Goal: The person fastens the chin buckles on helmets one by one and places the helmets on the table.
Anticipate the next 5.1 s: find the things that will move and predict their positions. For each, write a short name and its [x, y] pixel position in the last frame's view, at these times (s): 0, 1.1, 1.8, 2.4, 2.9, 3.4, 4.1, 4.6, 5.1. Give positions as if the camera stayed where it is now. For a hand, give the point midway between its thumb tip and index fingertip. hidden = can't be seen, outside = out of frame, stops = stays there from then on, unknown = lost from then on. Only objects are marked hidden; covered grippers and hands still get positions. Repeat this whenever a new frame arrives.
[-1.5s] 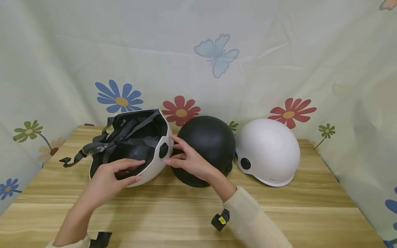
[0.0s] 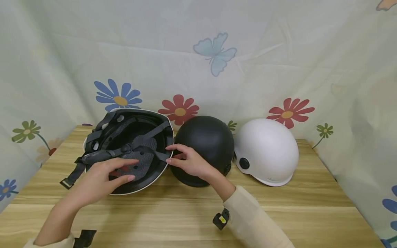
left hand: [135, 168] [93, 141] [84, 147] [85, 143] [85, 149] [83, 157] [67, 146] [84, 146] [94, 149]
right hand: [164, 155] [165, 154] [168, 151] stops

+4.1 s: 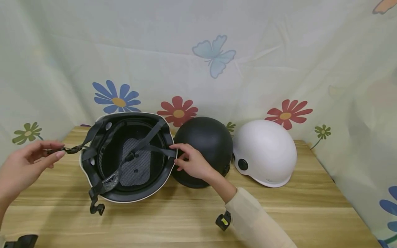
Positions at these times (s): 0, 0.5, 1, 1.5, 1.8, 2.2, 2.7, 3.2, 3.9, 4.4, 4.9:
left hand: [65, 148] [82, 148] [92, 151] [94, 156] [94, 157] [94, 158] [97, 159] [101, 163] [107, 167] [111, 167] [111, 166]
right hand: [169, 154] [169, 155] [169, 154] [166, 153] [165, 153] [164, 152] [155, 160] [142, 174] [131, 183] [131, 185] [132, 188]

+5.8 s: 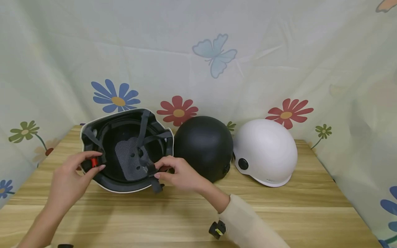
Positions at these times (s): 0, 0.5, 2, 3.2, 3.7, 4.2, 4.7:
left hand: [101, 161] [95, 156] [118, 158] [123, 165] [127, 164] [127, 165] [130, 166]
right hand: [153, 173] [160, 163] [149, 161] [142, 159] [143, 160] [143, 162] [141, 165]

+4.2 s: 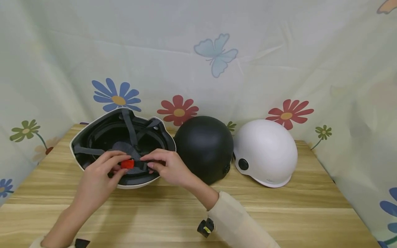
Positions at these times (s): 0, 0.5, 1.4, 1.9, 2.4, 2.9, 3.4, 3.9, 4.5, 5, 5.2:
right hand: [143, 162] [142, 165] [145, 165] [146, 164] [145, 163] [145, 163] [143, 164] [143, 165] [142, 167] [138, 168] [138, 167]

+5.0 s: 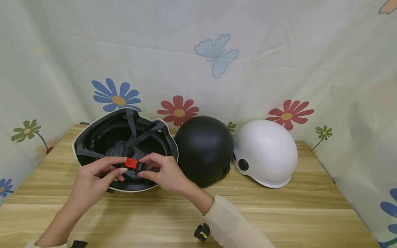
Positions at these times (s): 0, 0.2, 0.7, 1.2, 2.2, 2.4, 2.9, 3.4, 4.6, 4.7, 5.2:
white helmet with vents and red chin buckle: [127, 149] [127, 149] [125, 149] [125, 151] [125, 150] [126, 149] [126, 149] [126, 149] [114, 145] [114, 145] [128, 142]
left hand: [124, 166] [123, 166] [123, 165] [125, 169] [131, 177] [132, 175] [149, 179] [147, 185] [132, 166] [130, 163] [115, 153]
right hand: [138, 168] [138, 168] [143, 167] [158, 166] [170, 166] [170, 166] [169, 167] [170, 168] [175, 165] stops

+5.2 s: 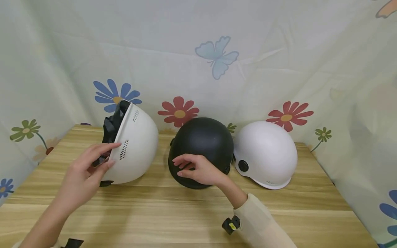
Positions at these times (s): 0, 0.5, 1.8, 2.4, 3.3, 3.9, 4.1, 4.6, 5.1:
left hand: [116, 153] [103, 146] [88, 146] [93, 153] [95, 155] [96, 159] [96, 159] [96, 161] [95, 166]
right hand: [173, 168] [172, 167] [168, 163] [165, 164] [163, 164] [162, 162] stops

